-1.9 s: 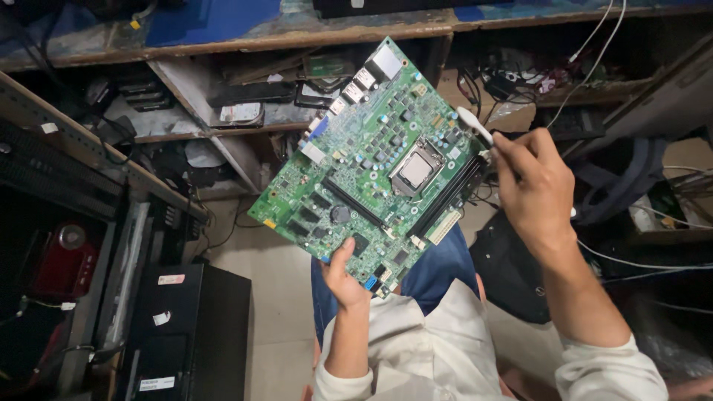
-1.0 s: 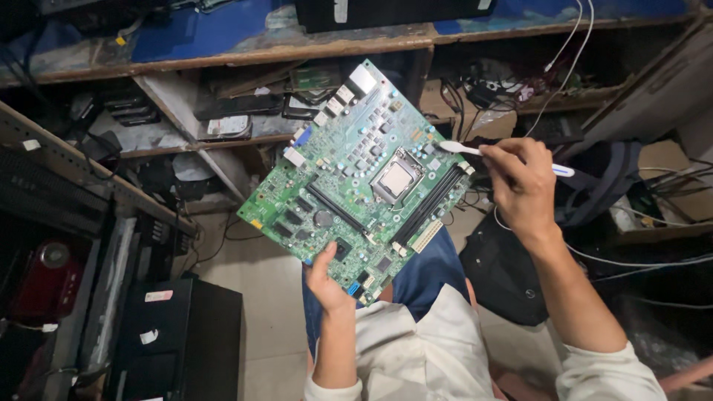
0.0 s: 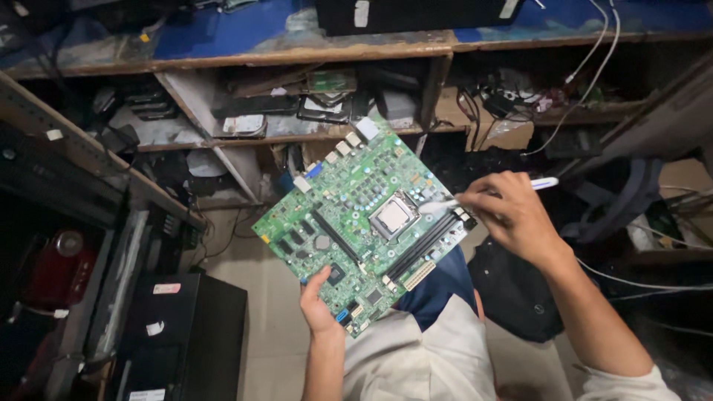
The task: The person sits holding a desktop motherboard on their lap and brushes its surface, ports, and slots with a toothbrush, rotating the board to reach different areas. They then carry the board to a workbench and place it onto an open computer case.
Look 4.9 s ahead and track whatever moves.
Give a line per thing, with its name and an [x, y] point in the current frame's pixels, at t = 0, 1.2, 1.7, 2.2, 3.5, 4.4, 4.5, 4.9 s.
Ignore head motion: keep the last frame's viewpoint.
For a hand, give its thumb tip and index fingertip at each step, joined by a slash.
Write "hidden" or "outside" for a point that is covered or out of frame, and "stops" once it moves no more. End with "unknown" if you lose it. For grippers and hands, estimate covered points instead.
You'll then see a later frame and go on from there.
green desktop motherboard: [365, 225] [389, 242] [380, 240] [383, 240] [384, 243] [393, 243] [393, 241] [388, 239]
white toothbrush: [488, 196] [479, 172] [481, 193] [477, 198] [462, 197] [469, 194] [475, 188] [465, 212]
left hand: [325, 271]/[321, 246] [345, 281]/[341, 255] [341, 284]/[336, 256] [349, 282]/[343, 258] [351, 286]/[344, 261] [362, 288]/[356, 265] [360, 286]/[354, 263] [358, 284]/[351, 259]
right hand: [471, 213]/[459, 198] [459, 169]/[457, 155] [466, 193]/[458, 172] [461, 206]/[449, 184] [463, 233]/[436, 208] [457, 217]/[434, 193] [460, 207]/[440, 183] [459, 222]/[441, 202]

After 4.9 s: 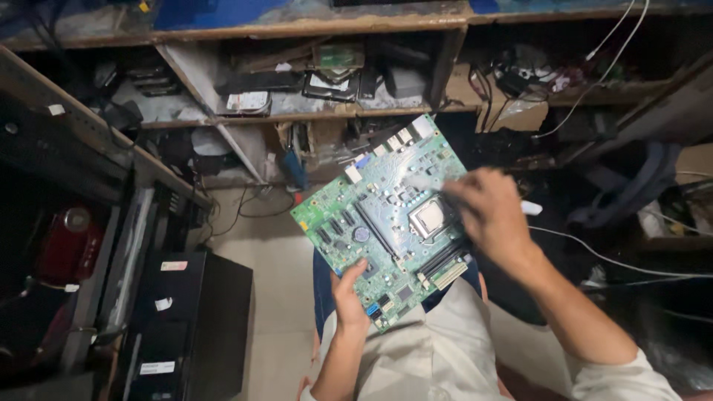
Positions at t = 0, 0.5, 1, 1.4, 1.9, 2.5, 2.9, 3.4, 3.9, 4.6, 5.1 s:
green desktop motherboard: [392, 222] [392, 222] [393, 221] [391, 222] [393, 219] [398, 216] [397, 218] [404, 220] [407, 222] [401, 222] [395, 221]
white toothbrush: [472, 195] [479, 189] [462, 203] [445, 213] [463, 236] [453, 187] [452, 187] [422, 207] [426, 207] [447, 205] [457, 206]
left hand: [361, 265]/[355, 240] [362, 263]/[359, 243] [362, 263]/[360, 240] [361, 260]/[358, 241] [362, 255]/[358, 234] [367, 251]/[362, 231] [371, 257]/[368, 237] [376, 261]/[373, 241] [375, 264]/[371, 243] [371, 261]/[366, 239] [366, 263]/[361, 240]
right hand: [465, 205]/[448, 185] [461, 194]/[454, 176] [453, 208]/[446, 188] [442, 229]/[431, 196] [479, 249]/[451, 231] [453, 204]/[446, 177] [453, 208]/[445, 182] [425, 223]/[417, 198] [431, 224]/[421, 197] [446, 220]/[439, 196] [457, 220]/[450, 198]

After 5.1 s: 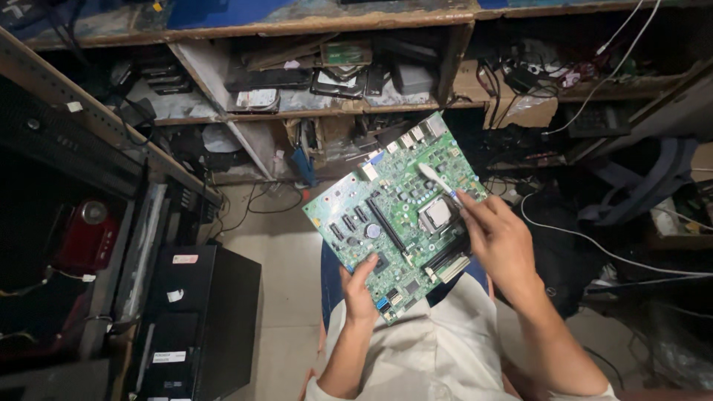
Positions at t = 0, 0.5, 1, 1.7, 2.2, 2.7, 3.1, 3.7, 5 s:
green desktop motherboard: [401, 217] [396, 213] [395, 212] [393, 213] [388, 211] [390, 212] [398, 215] [394, 214] [407, 202]
white toothbrush: [463, 203] [462, 203] [450, 220] [426, 219] [445, 217] [425, 216] [434, 214] [454, 210] [460, 210]
left hand: [372, 258]/[368, 236] [368, 255]/[363, 234] [367, 255]/[360, 233] [367, 256]/[362, 236] [361, 257]/[357, 237] [364, 257]/[358, 234] [369, 259]/[364, 237] [367, 258]/[360, 235] [366, 238]/[369, 219]
right hand: [463, 217]/[456, 194] [465, 217]/[460, 193] [452, 235]/[446, 208] [428, 234]/[420, 213] [450, 230]/[444, 207] [429, 233]/[422, 211] [436, 228]/[431, 206] [453, 224]/[448, 202] [475, 230]/[445, 209]

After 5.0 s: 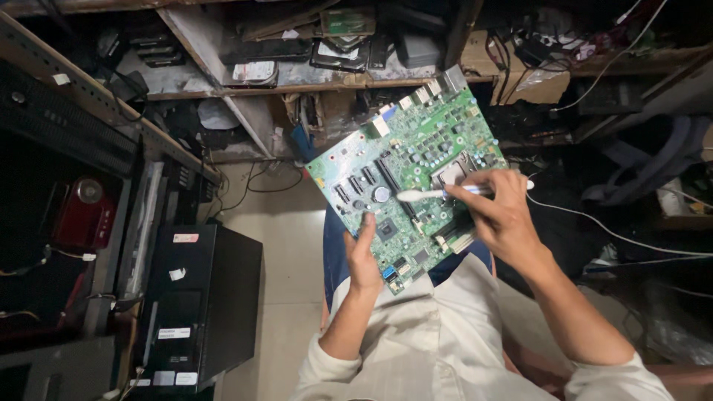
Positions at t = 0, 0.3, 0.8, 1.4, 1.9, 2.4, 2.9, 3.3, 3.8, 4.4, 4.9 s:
green desktop motherboard: [410, 182] [402, 181] [415, 186] [421, 186] [410, 183] [416, 187] [421, 189] [410, 186] [407, 186] [414, 188] [423, 191]
white toothbrush: [465, 190] [466, 202] [459, 178] [463, 173] [469, 198] [467, 189] [455, 176] [462, 206] [461, 203] [452, 191] [460, 181]
left hand: [368, 218]/[371, 199] [358, 217]/[360, 198] [381, 224]/[380, 202] [382, 222]/[382, 201] [372, 220]/[371, 199] [379, 224]/[381, 203] [381, 224]/[383, 205] [372, 222]/[373, 202] [367, 222]/[367, 202] [372, 223]/[374, 202] [380, 224]/[383, 203]
right hand: [479, 210]/[450, 189] [480, 221]/[447, 202] [468, 198]/[442, 175] [472, 196]/[447, 169] [481, 218]/[451, 195] [475, 210]/[450, 187] [463, 196]/[439, 172] [474, 228]/[445, 202] [475, 226]/[444, 201] [470, 214]/[440, 189] [467, 202]/[443, 176]

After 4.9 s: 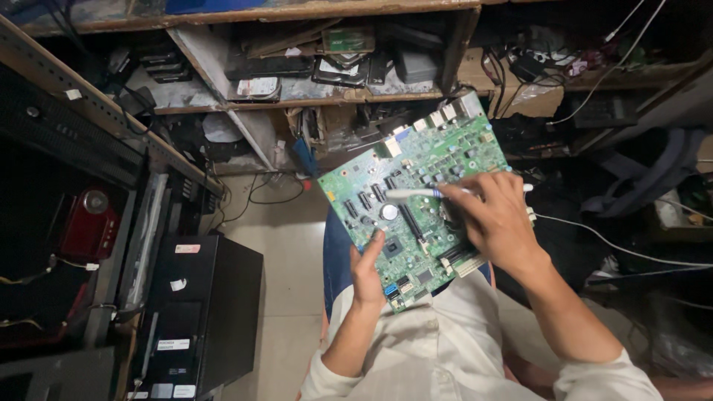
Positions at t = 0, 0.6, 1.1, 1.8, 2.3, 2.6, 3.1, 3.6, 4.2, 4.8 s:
green desktop motherboard: [422, 202] [409, 199] [415, 201] [418, 203] [402, 195] [414, 200] [412, 200] [415, 201] [423, 203] [418, 195]
white toothbrush: [458, 192] [465, 217] [449, 197] [450, 190] [460, 216] [447, 198] [416, 221] [405, 219] [403, 235] [397, 242]
left hand: [379, 234]/[383, 213] [368, 232]/[369, 210] [372, 235]/[376, 213] [373, 235]/[375, 213] [362, 230]/[363, 209] [372, 233]/[373, 212] [373, 234]/[373, 216] [382, 240]/[380, 221] [389, 240]/[388, 227] [385, 237]/[391, 229]
right hand: [465, 212]/[441, 186] [474, 236]/[448, 213] [461, 218]/[435, 194] [454, 210]/[434, 186] [471, 239]/[441, 215] [453, 214]/[434, 191] [423, 241]/[409, 213] [410, 235]/[402, 209] [407, 256]/[401, 229] [401, 260]/[397, 231]

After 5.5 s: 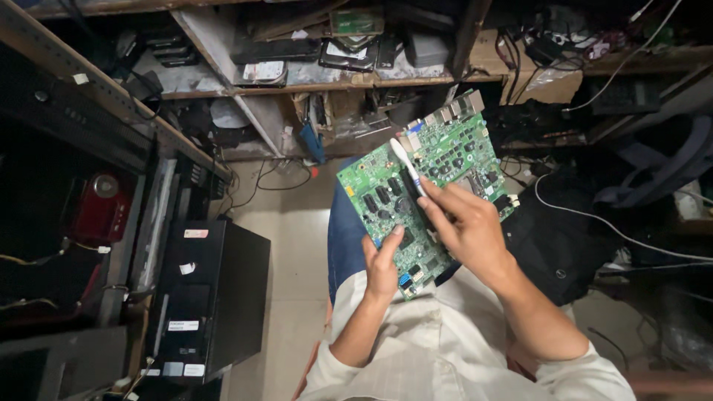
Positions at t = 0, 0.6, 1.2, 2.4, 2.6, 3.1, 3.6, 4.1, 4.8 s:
green desktop motherboard: [427, 192] [429, 192] [425, 193] [424, 192] [423, 191] [417, 185] [418, 158] [431, 158] [437, 164]
white toothbrush: [421, 187] [386, 226] [405, 209] [411, 201] [415, 211] [421, 223] [419, 220] [412, 222] [406, 225]
left hand: [398, 231]/[400, 217] [395, 230]/[404, 222] [395, 230]/[397, 218] [393, 229]/[394, 215] [394, 229]/[396, 217] [396, 226]/[394, 210] [357, 202]/[379, 185] [359, 205]/[377, 183] [368, 203]/[399, 188]
right hand: [421, 207]/[419, 181] [393, 242]/[385, 214] [410, 223]/[406, 197] [413, 214]/[411, 188] [417, 231]/[415, 205] [421, 236]/[419, 211] [420, 233]/[418, 208] [413, 239]/[410, 212] [411, 241]/[407, 216]

